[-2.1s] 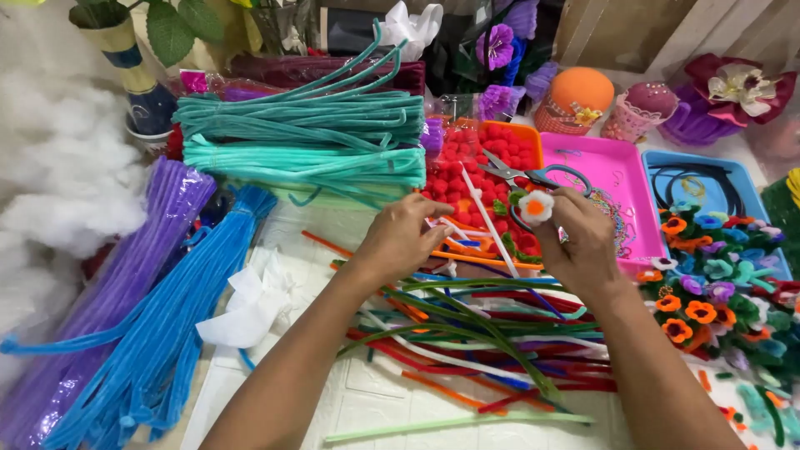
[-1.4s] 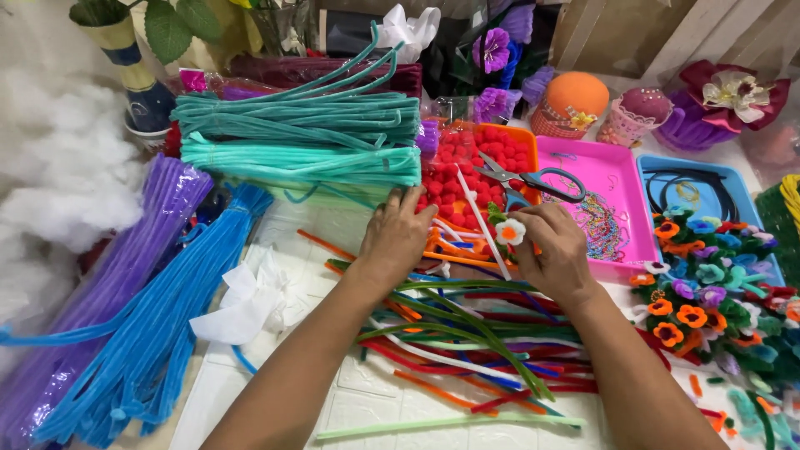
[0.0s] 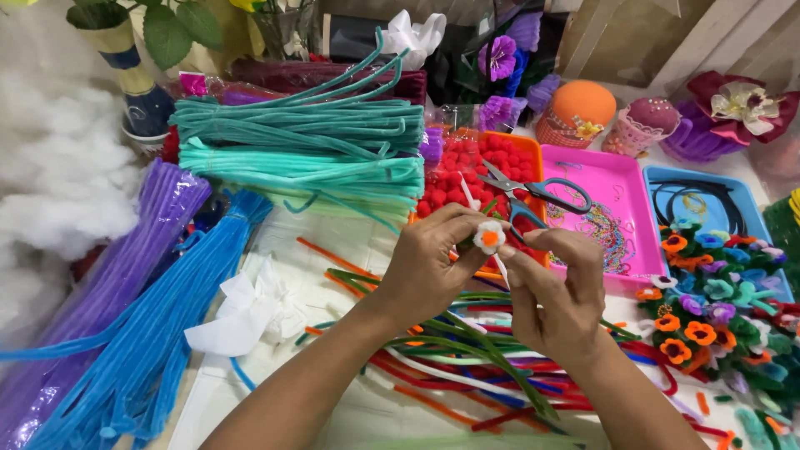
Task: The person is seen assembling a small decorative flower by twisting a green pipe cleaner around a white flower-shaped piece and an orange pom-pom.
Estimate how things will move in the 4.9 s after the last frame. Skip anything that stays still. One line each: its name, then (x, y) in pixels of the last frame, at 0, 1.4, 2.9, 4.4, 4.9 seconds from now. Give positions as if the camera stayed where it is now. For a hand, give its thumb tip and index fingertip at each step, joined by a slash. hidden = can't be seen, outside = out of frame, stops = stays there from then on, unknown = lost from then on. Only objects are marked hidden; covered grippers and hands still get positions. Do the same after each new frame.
white pipe-cleaner flower with orange center: (489, 238) (479, 234) (483, 211) (485, 214) (488, 228)
left hand: (497, 239)/(503, 227) (484, 235)/(487, 232) (476, 225)/(479, 210) (479, 232)/(485, 222) (480, 231)/(482, 225)
right hand: (517, 265)/(503, 248) (526, 238)/(505, 217) (510, 240)/(551, 199) (508, 232)/(491, 185) (477, 251)/(460, 260)

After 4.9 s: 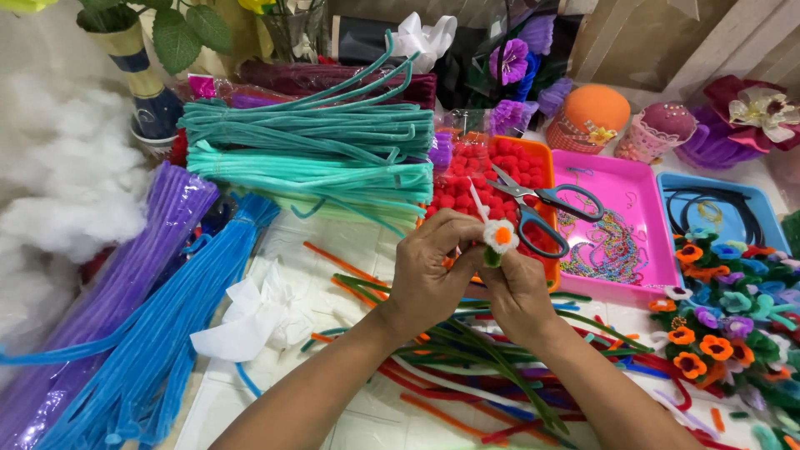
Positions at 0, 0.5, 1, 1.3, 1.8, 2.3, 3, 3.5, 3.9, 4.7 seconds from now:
white pipe-cleaner flower with orange center: (500, 236) (498, 244) (522, 205) (478, 198) (478, 199) (469, 225) hidden hidden hidden (462, 225)
orange pipe-cleaner flower with white center: hidden hidden hidden hidden hidden (459, 239) (475, 230) (483, 221) (480, 231) (452, 205)
left hand: (492, 241)/(494, 234) (493, 249)/(501, 237) (482, 230)/(477, 197) (436, 240)/(437, 235) (453, 251)/(452, 231) (453, 244)/(461, 224) (487, 243)/(484, 216) (487, 243)/(490, 221) (489, 239)/(491, 227) (467, 219)/(460, 223)
right hand: (487, 259)/(469, 268) (488, 257)/(472, 250) (509, 239)/(499, 247) (501, 225)/(505, 223) (500, 225)/(502, 219) (489, 231)/(482, 220) (481, 241)/(488, 264) (489, 239)/(477, 257) (484, 249)/(468, 262) (481, 280)/(474, 276)

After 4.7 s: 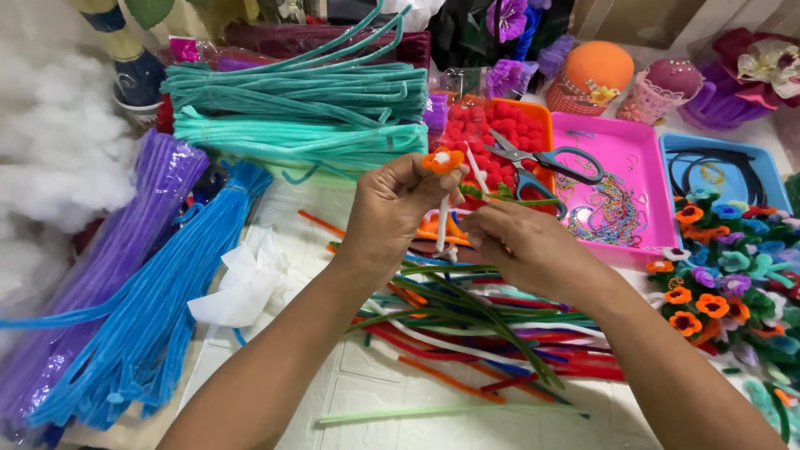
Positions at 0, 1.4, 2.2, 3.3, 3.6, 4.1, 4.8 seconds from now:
orange pipe-cleaner flower with white center: (442, 161) (433, 231) (432, 227) (432, 229) (433, 230) (456, 257) (467, 264)
long green pipe cleaner: hidden (471, 246) (462, 244) (470, 251) (453, 283) (475, 243) (614, 276)
left hand: (458, 175)/(451, 181) (431, 247)/(445, 245) (424, 237)/(433, 254) (421, 246)/(426, 242) (419, 244)/(424, 239) (445, 263)/(453, 256) (453, 265)/(451, 266)
right hand: (475, 242)/(468, 239) (485, 244)/(489, 254) (471, 255)/(476, 260) (481, 264)/(483, 266) (478, 297)/(472, 298) (481, 243)/(473, 248) (486, 287)/(476, 293)

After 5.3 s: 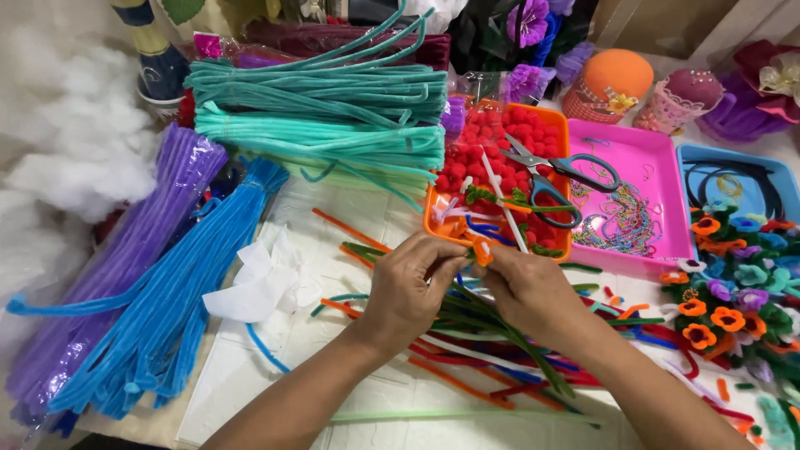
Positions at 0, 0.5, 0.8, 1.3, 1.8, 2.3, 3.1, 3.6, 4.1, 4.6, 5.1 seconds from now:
orange pipe-cleaner flower with white center: (482, 252) (476, 260) (491, 258) (484, 269) (489, 260) (465, 255) (455, 251) (462, 255) (519, 217) (525, 222) (520, 218)
long green pipe cleaner: (471, 255) (615, 264) (478, 259) (609, 302) (477, 265) (472, 271) (472, 274) (472, 276) (514, 236) (523, 241) (525, 233)
left hand: (460, 257)/(465, 253) (461, 276)/(479, 274) (465, 262)/(469, 262) (467, 269)/(463, 275) (464, 264)/(465, 262) (464, 261)/(471, 262) (471, 271)/(471, 268) (470, 263)/(471, 265) (517, 227)/(521, 232) (520, 234)/(526, 223) (527, 235)/(521, 231)
right hand: (488, 273)/(481, 269) (488, 279)/(486, 276) (497, 265)/(476, 281) (487, 297)/(493, 303) (491, 283)/(473, 288) (483, 283)/(486, 301) (465, 289)/(452, 315) (478, 290)/(473, 318) (519, 250)/(500, 260) (520, 247)/(498, 256) (515, 255)/(504, 284)

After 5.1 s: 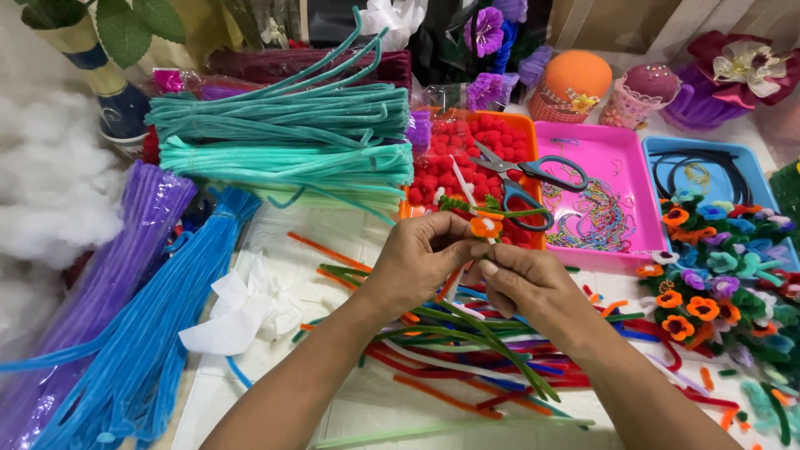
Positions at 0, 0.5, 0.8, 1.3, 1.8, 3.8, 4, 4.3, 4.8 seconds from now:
orange pipe-cleaner flower with white center: (485, 228) (482, 228) (481, 228) (462, 220) (359, 163) (470, 224) (474, 228) (462, 207) (455, 190)
long green pipe cleaner: (491, 243) (496, 267) (499, 266) (496, 284) (438, 236) (474, 316) (473, 318) (472, 304) (500, 286)
small green pipe-cleaner leaf piece: (521, 257) (521, 257) (521, 257) (521, 257) (521, 257) (521, 257) (521, 257) (521, 257) (507, 210)
left hand: (492, 245)/(487, 241) (489, 244)/(485, 241) (492, 243)/(492, 243) (466, 240)/(469, 240) (365, 191)/(369, 177) (466, 245)/(464, 236) (470, 247)/(465, 235) (458, 225)/(458, 224) (455, 219)/(454, 207)
right hand: (483, 265)/(475, 294) (472, 276)/(467, 291) (500, 283)/(485, 296) (469, 270)/(468, 289) (485, 247)/(507, 264) unknown

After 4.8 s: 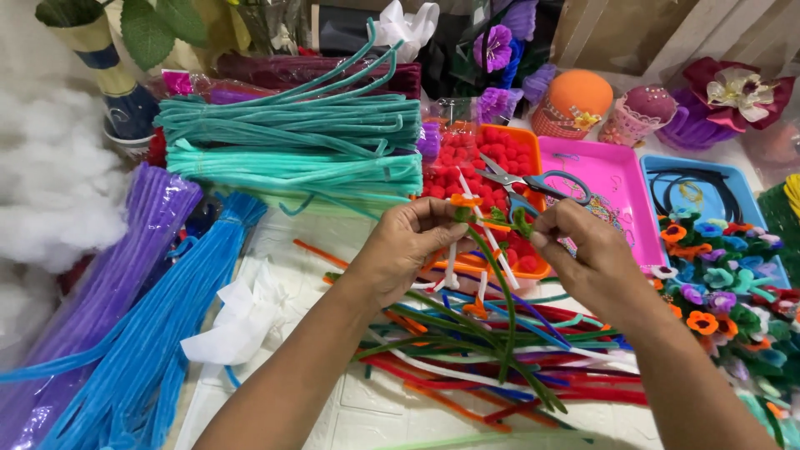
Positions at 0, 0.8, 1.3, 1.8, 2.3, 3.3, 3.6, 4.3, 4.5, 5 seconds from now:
orange pipe-cleaner flower with white center: (465, 201) (472, 197) (492, 202) (494, 208) (504, 210) (500, 215) (499, 213) (495, 211) (492, 209) (505, 215)
long green pipe cleaner: (509, 297) (511, 245) (517, 256) (522, 268) (528, 280) (540, 315) (538, 306) (523, 294) stops
small green pipe-cleaner leaf piece: (515, 222) (480, 214) (486, 217) (488, 221) (493, 225) (489, 224) (488, 225) (484, 223) (483, 222) (493, 226)
left hand: (465, 230)/(463, 218) (475, 221)/(473, 208) (484, 229)/(480, 209) (481, 231)/(480, 211) (485, 237)/(487, 213) (473, 228)/(487, 217) (470, 226)/(485, 214) (471, 228)/(479, 219) (470, 227)/(475, 219) (478, 230)/(490, 223)
right hand: (537, 239)/(536, 241) (493, 226)/(491, 233) (484, 234)/(488, 239) (492, 228)/(477, 236) (504, 226)/(486, 228) (505, 240)/(489, 244) (504, 235)/(490, 241) (498, 240)/(486, 234) stops

